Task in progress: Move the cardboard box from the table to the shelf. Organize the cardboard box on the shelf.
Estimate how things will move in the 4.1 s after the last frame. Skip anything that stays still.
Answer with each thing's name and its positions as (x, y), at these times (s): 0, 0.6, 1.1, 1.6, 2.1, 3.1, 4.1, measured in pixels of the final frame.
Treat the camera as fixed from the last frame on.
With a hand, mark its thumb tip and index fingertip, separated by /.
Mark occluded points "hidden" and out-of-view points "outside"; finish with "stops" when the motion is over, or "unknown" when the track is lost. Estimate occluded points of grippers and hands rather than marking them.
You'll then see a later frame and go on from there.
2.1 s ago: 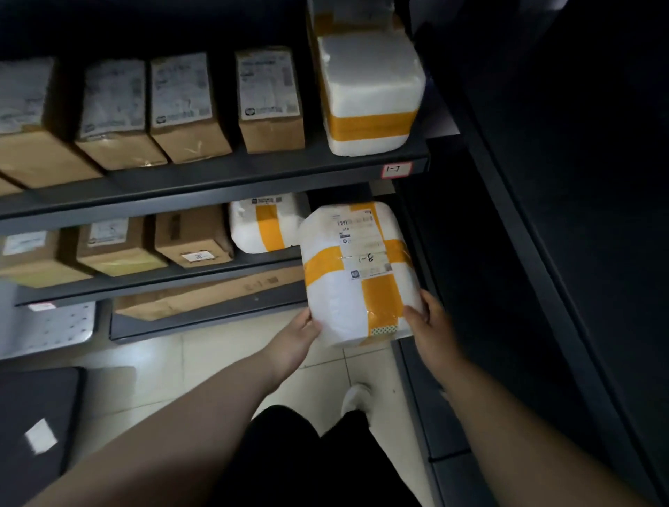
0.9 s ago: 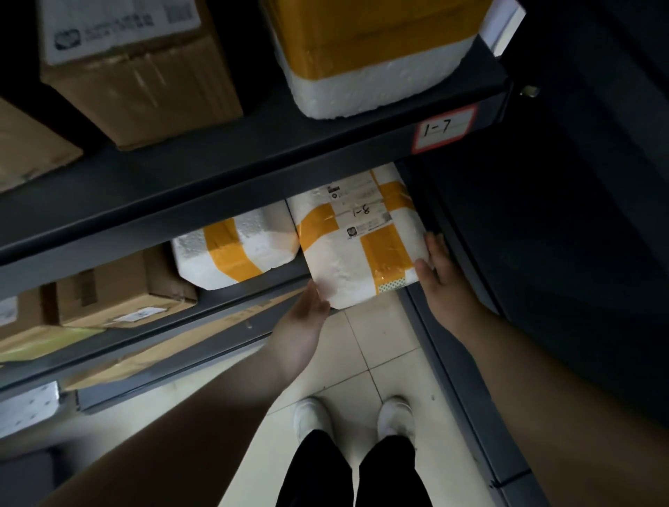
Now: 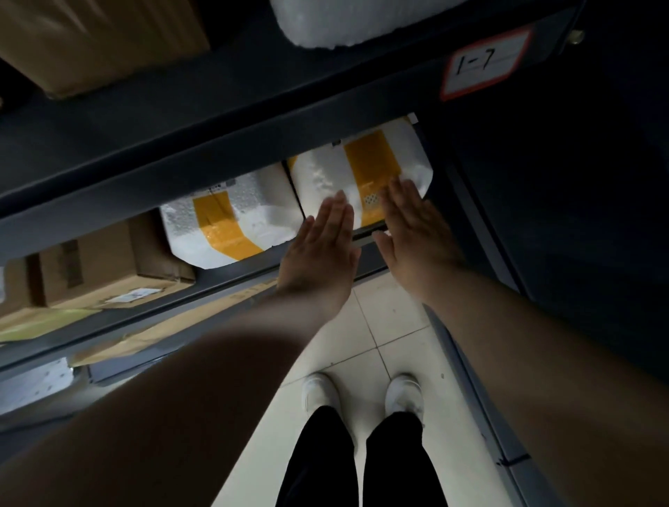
white foam box with crossed orange tape: (361, 175) (336, 183) (336, 183) (336, 183) (336, 183) hidden hidden
left hand: (356, 238)/(347, 192) (348, 244)/(334, 194) (108, 501)/outside unknown
right hand: (376, 226)/(385, 179) (361, 230)/(368, 177) (160, 418)/(148, 265) unknown

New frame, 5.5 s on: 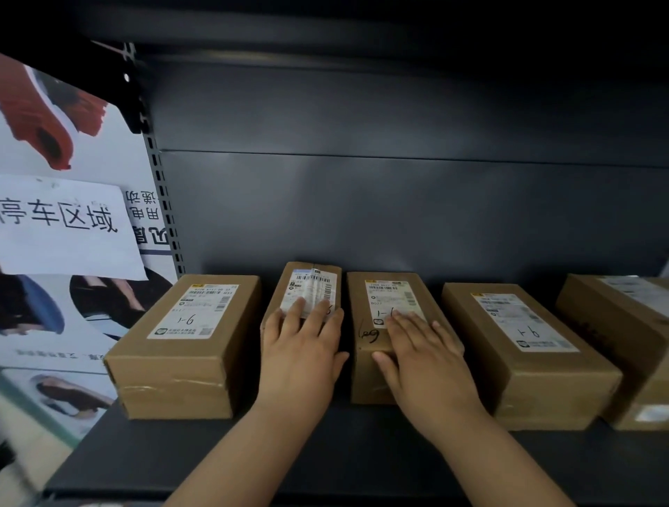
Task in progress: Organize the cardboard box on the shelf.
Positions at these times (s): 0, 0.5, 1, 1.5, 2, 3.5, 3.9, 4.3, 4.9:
narrow tall cardboard box: (303, 324) (290, 318) (295, 333) stops
taped cardboard box marked 1-6 with scribble: (395, 335) (394, 336) (414, 337) (402, 336) (402, 352) stops
plain cardboard box marked 1-6: (528, 350) (528, 350) (515, 349) (506, 337) (506, 335) (507, 352) stops
left hand: (349, 339)/(341, 291) (352, 334)/(348, 286) (431, 338)/(437, 293) (411, 359)/(444, 304) (569, 370)/(573, 316) (337, 498)/(333, 430) outside outside outside/(179, 501)
right hand: (375, 343)/(383, 310) (426, 341)/(429, 292) (513, 357)/(518, 321) (504, 341)/(515, 306) (661, 356)/outside (367, 499)/(383, 421) outside outside outside/(228, 504)

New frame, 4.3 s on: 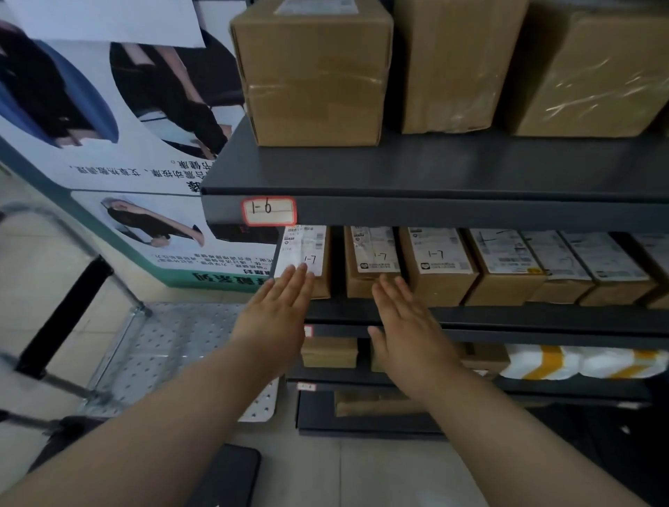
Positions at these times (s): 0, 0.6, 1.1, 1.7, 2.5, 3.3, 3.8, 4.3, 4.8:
small cardboard box marked 1-7: (608, 268) (608, 268) (608, 268) (608, 268) (608, 268) (608, 261) (608, 260) (637, 260) (618, 258)
left hand: (301, 308)/(308, 258) (304, 298)/(304, 255) (395, 293)/(401, 248) (425, 280)/(441, 228) (514, 301)/(543, 255) (569, 306)/(582, 261) (565, 308)/(586, 262) (609, 304)/(643, 258) (626, 303)/(639, 254)
right hand: (368, 316)/(377, 270) (343, 301)/(352, 258) (434, 311)/(446, 270) (510, 289)/(523, 259) (550, 288)/(550, 253) (607, 288)/(606, 254) (600, 280)/(605, 246) (668, 293)/outside outside

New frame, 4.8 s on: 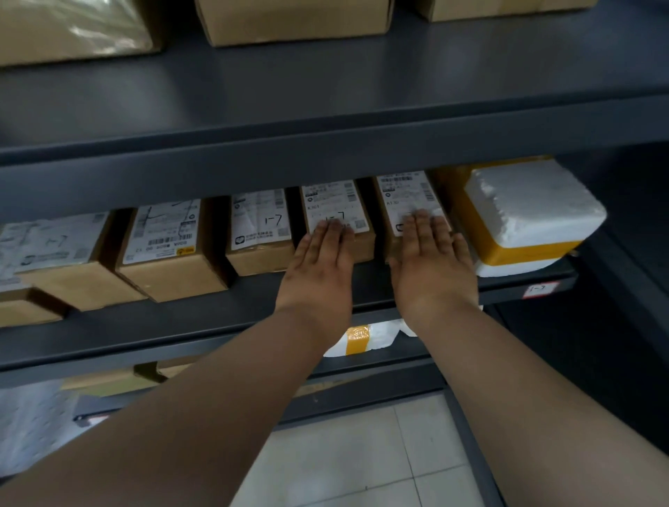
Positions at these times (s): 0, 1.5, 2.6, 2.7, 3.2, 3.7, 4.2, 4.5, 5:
small cardboard box marked 1-7: (337, 220) (271, 251) hidden hidden hidden hidden hidden hidden hidden
cardboard box marked 1-8 with yellowish tape: hidden (167, 360) (167, 360) (165, 355) (173, 351) (179, 347) (179, 349) (186, 344) (189, 343)
left hand: (343, 276)/(346, 213) (68, 435)/(80, 384) (101, 407)/(105, 363) (102, 405)/(105, 363) (107, 408)/(102, 368) (95, 417)/(108, 370) (177, 386)/(184, 341) (176, 397)/(191, 349) (174, 400)/(188, 352)
right hand: (394, 247)/(413, 205) (150, 415)/(161, 370) (181, 388)/(185, 351) (184, 387)/(184, 348) (177, 378)/(167, 345) (176, 373)/(168, 341) (248, 357)/(256, 327) (249, 356)/(252, 328) (244, 359)/(245, 331)

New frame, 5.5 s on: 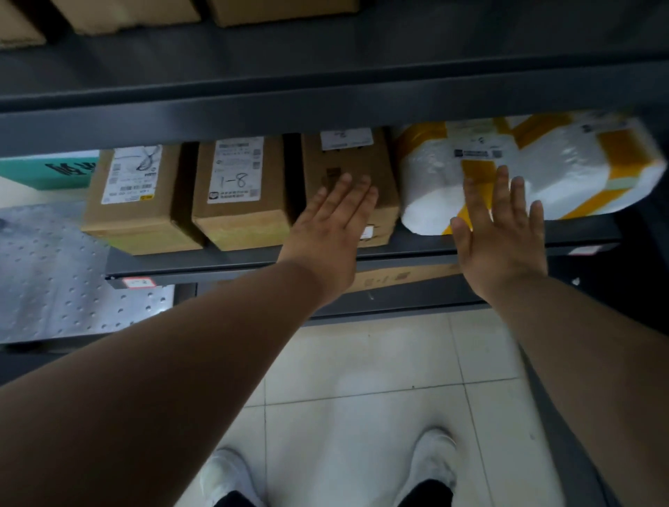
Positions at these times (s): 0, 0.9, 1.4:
white foam box with crossed orange tape: (591, 167) (565, 163) (578, 162)
white foam box with orange stripe: (460, 176) (476, 171) (478, 169)
left hand: (346, 238)/(372, 173) (468, 230)/(493, 169) (469, 228)/(493, 169)
right hand: (458, 217)/(472, 172) (563, 186)/(568, 146) (579, 185)/(583, 146)

